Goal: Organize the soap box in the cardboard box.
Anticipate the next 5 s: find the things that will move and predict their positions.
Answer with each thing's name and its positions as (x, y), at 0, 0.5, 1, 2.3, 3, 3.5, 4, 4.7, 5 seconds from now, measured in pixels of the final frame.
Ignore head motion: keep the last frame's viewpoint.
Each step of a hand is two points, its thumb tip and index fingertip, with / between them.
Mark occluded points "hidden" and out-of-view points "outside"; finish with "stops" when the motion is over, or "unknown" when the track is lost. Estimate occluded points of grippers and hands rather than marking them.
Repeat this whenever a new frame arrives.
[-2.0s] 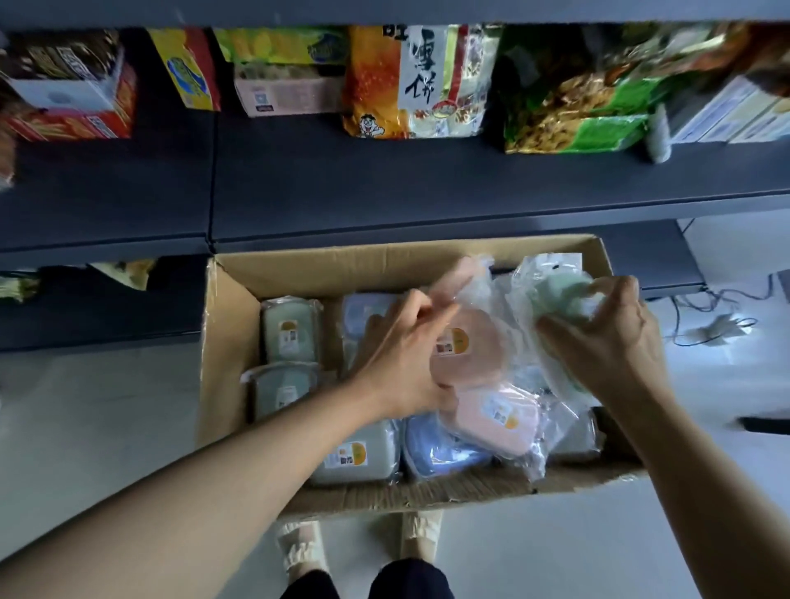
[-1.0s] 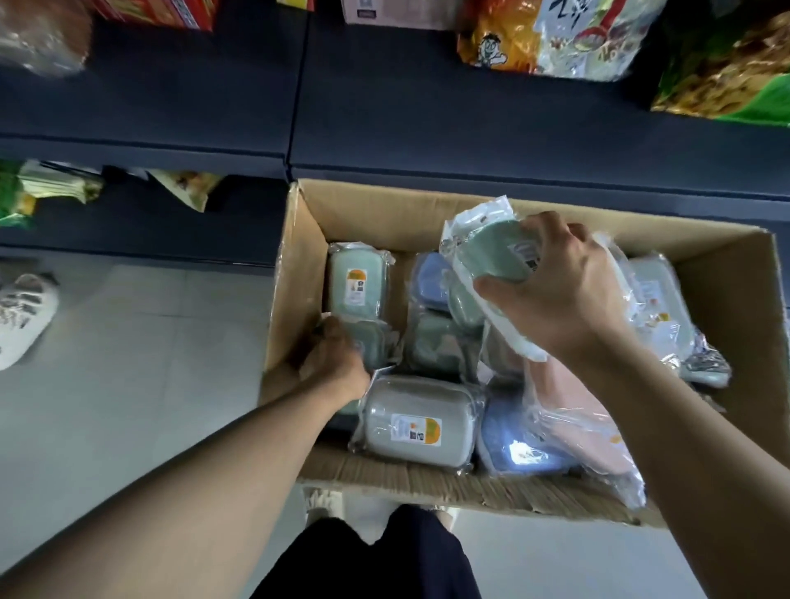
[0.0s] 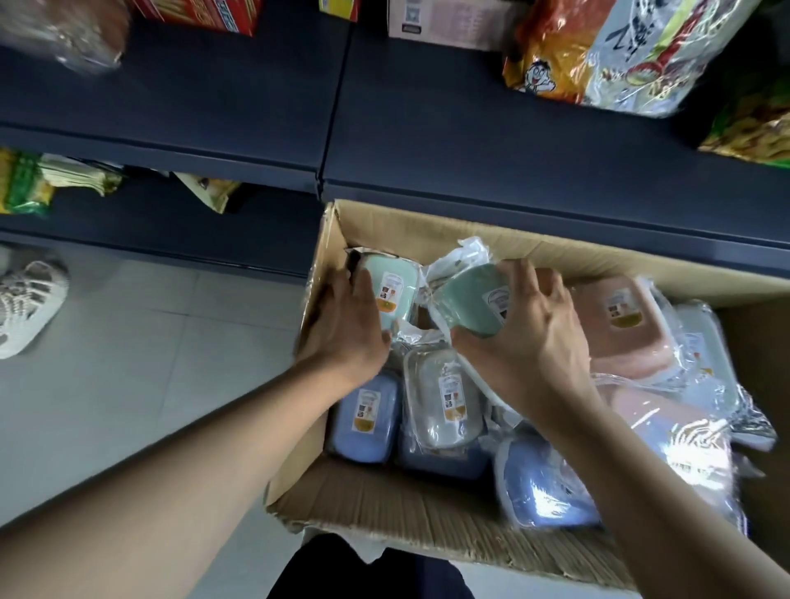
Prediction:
wrapped green soap box: (479, 309) (359, 299) (372, 300) hidden hidden hidden hidden hidden hidden
wrapped green soap box: (514, 331) (514, 331) (545, 323) (382, 290) (363, 308) stops
wrapped grey soap box: (443, 396) (443, 396) (443, 396) (443, 396) (443, 396) (442, 387) (435, 389) (784, 390) (753, 429)
left hand: (389, 324)/(363, 262) (336, 338)/(328, 260) (353, 349)/(360, 284) (300, 370)/(315, 334) (328, 359)/(371, 297) (365, 368)/(408, 314) (361, 365)/(407, 320) (418, 403)/(472, 352) (449, 456)/(484, 396)
right hand: (453, 326)/(493, 268) (359, 280)/(397, 269) (479, 318)/(474, 276) (416, 324)/(337, 259) (466, 380)/(471, 343) (425, 405)/(465, 344) (386, 410)/(461, 351) (787, 438)/outside outside

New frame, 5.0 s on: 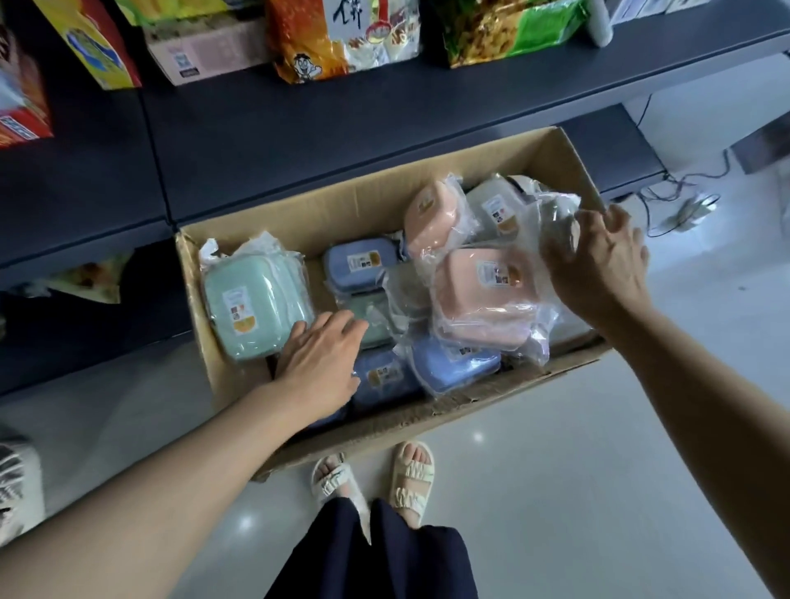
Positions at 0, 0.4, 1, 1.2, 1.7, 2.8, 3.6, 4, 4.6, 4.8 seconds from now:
wrapped grey soap box: (558, 241) (578, 268) stops
wrapped blue soap box: (453, 359) (458, 360) (416, 368) (357, 374) (304, 399) (318, 401) (307, 393) (307, 393) (307, 393) hidden
wrapped blue soap box: (362, 263) (362, 263) (362, 263) (362, 263) (362, 263) (362, 263) (354, 267) (336, 255) (314, 367) (281, 372)
wrapped pink soap box: (486, 284) (486, 284) (506, 277) (499, 273) (493, 284) stops
left hand: (362, 369)/(367, 314) (444, 361)/(416, 324) (406, 371)/(391, 336) (336, 371)/(323, 330) (283, 390)/(283, 363) (298, 404)/(316, 343) (272, 358)/(281, 321) (286, 344)/(282, 326) (229, 353)/(262, 324) (231, 353)/(256, 328)
right hand: (550, 235)/(574, 218) (486, 337)/(474, 254) (513, 319)/(501, 248) (490, 333)/(497, 248) (423, 355)/(406, 330) (361, 321)/(353, 314) (347, 256)/(344, 242) (344, 286)/(338, 235) (275, 373)/(341, 327) (249, 379)/(310, 339)

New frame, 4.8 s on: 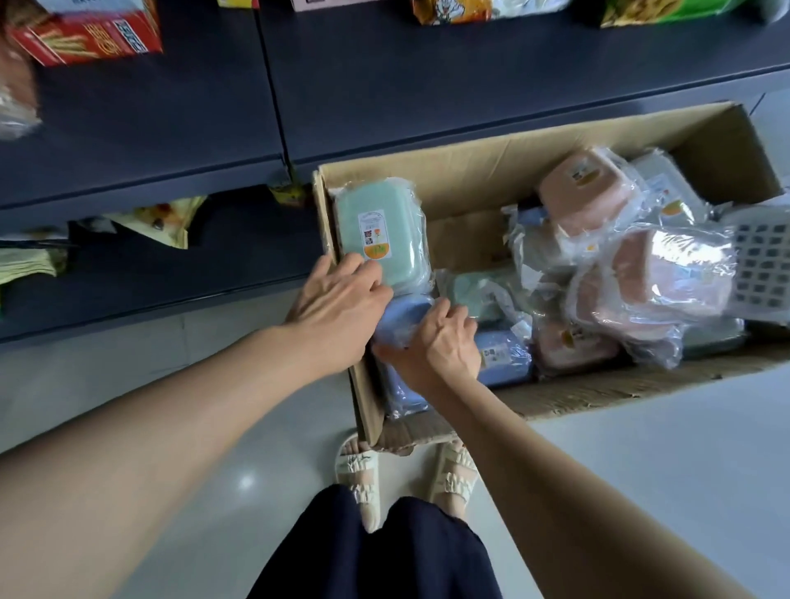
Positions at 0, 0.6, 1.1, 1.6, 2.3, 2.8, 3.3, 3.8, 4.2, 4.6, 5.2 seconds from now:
wrapped blue soap box: (496, 357) (479, 362) (485, 358) (425, 343) (420, 354) stops
wrapped pink soap box: (670, 270) (670, 270) (670, 270) (670, 270) (670, 270) (590, 299) (585, 298) (699, 164) (728, 162) (730, 171) (730, 171)
wrapped pink soap box: (620, 308) (620, 308) (620, 308) (620, 308) (620, 308) (620, 308) (559, 365) (622, 234) (608, 214) (593, 233) (574, 217)
wrapped grey soap box: hidden hidden hidden hidden (504, 326) (515, 323) (515, 323) (515, 323) (515, 323) (530, 329) (555, 332)
left hand: (366, 311)/(389, 288) (364, 307)/(384, 301) (363, 287)/(411, 267) (348, 287)/(392, 244) (381, 266)/(406, 230) (514, 289)/(506, 252) (549, 391)/(537, 339) (636, 232)/(594, 204) (580, 233)/(558, 225) (518, 336)/(483, 304) (542, 379)/(521, 302)
right hand: (371, 342)/(431, 308) (489, 359)/(476, 331) (508, 359)/(482, 320) (405, 354)/(443, 303) (510, 320)/(510, 281) (615, 300)/(605, 249) (610, 314)/(603, 261) (727, 170)/(737, 155) (733, 200)/(764, 140) (614, 302)/(604, 246) (555, 256)/(580, 192)

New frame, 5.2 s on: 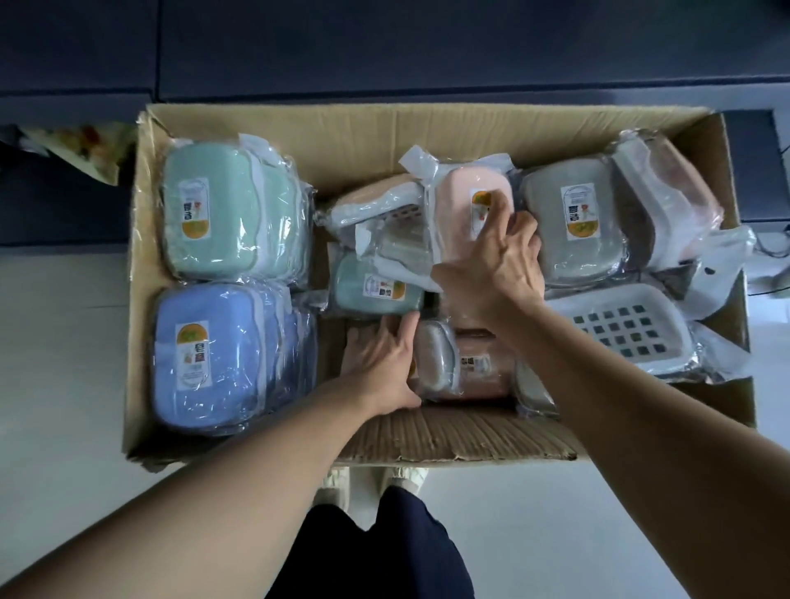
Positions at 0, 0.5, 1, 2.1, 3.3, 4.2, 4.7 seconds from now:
wrapped pink soap box: (472, 222) (505, 203) (565, 181) (529, 222) (759, 162) (557, 230) (524, 223)
wrapped grey soap box: (430, 356) (370, 365) (366, 360) (366, 360) hidden hidden hidden
wrapped grey soap box: (401, 251) (401, 251) (434, 260) (388, 405) (387, 356) hidden hidden
wrapped grey soap box: (574, 220) (574, 220) (574, 220) (574, 220) (582, 228) (382, 359) (361, 362)
left hand: (416, 404)/(416, 312) (368, 400)/(377, 329) (401, 278)/(426, 218) (415, 419)/(390, 365) (537, 219)/(620, 188) (374, 400)/(380, 305) (373, 246)/(361, 190)
right hand: (443, 266)/(491, 193) (504, 257)/(533, 173) (555, 241)/(593, 159) (526, 281)/(561, 204) (713, 234)/outside (547, 283)/(588, 211) (505, 271)/(564, 208)

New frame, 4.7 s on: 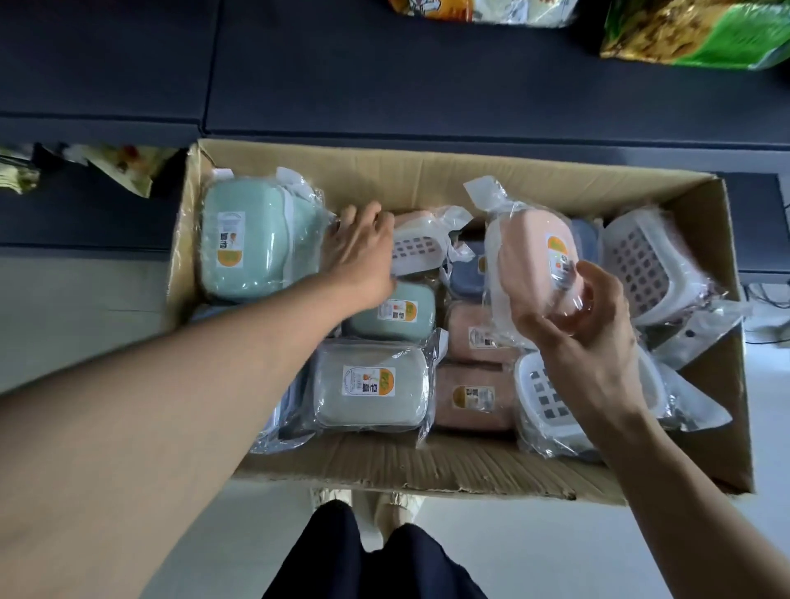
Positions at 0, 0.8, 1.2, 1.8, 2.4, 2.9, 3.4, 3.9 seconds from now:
wrapped pink soap box: (536, 269) (567, 273) (544, 255) (434, 252) (390, 240) stops
wrapped pink soap box: (407, 243) (413, 269) (396, 241) (385, 260) stops
wrapped green soap box: (393, 310) (393, 310) (393, 310) (393, 310) (393, 310) (379, 322) (377, 324) (398, 311)
left hand: (392, 276)/(384, 223) (405, 310)/(410, 241) (397, 272)/(396, 213) (357, 257)/(352, 215) (337, 242)/(374, 208) (339, 252)/(358, 221) (343, 255)/(354, 229) (393, 325)/(376, 283)
right hand: (516, 312)/(574, 257) (540, 310)/(609, 263) (521, 296)/(574, 242) (480, 285)/(459, 213) (443, 298)/(434, 295) (387, 331)/(404, 296) (401, 335)/(409, 306) (394, 331)/(425, 294)

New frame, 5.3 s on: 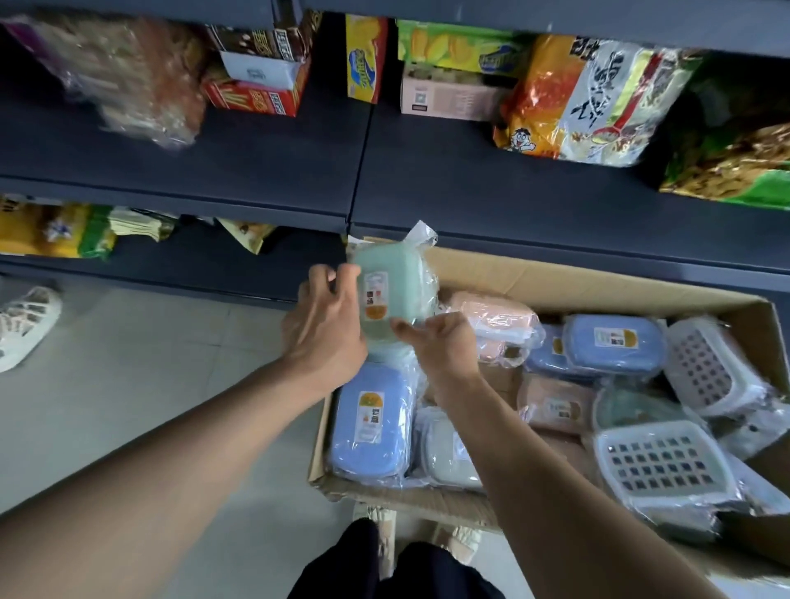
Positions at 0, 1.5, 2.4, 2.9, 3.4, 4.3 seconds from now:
wrapped grey soap box: (662, 463) (662, 463) (634, 405) (596, 382) (486, 456) (488, 447)
wrapped blue soap box: (615, 342) (573, 335) (597, 339) stops
wrapped grey soap box: hidden (687, 496) (687, 496) (687, 496) (687, 496) (632, 469)
left hand: (354, 321)/(353, 268) (559, 389)/(553, 355) (610, 377)/(607, 406) (546, 338)/(545, 378) (535, 427)/(514, 413) (531, 388)/(513, 373)
right hand: (386, 317)/(417, 328) (599, 346)/(597, 319) (709, 380)/(686, 361) (610, 402)/(622, 392) (524, 477)/(540, 483) (645, 519)/(628, 420)

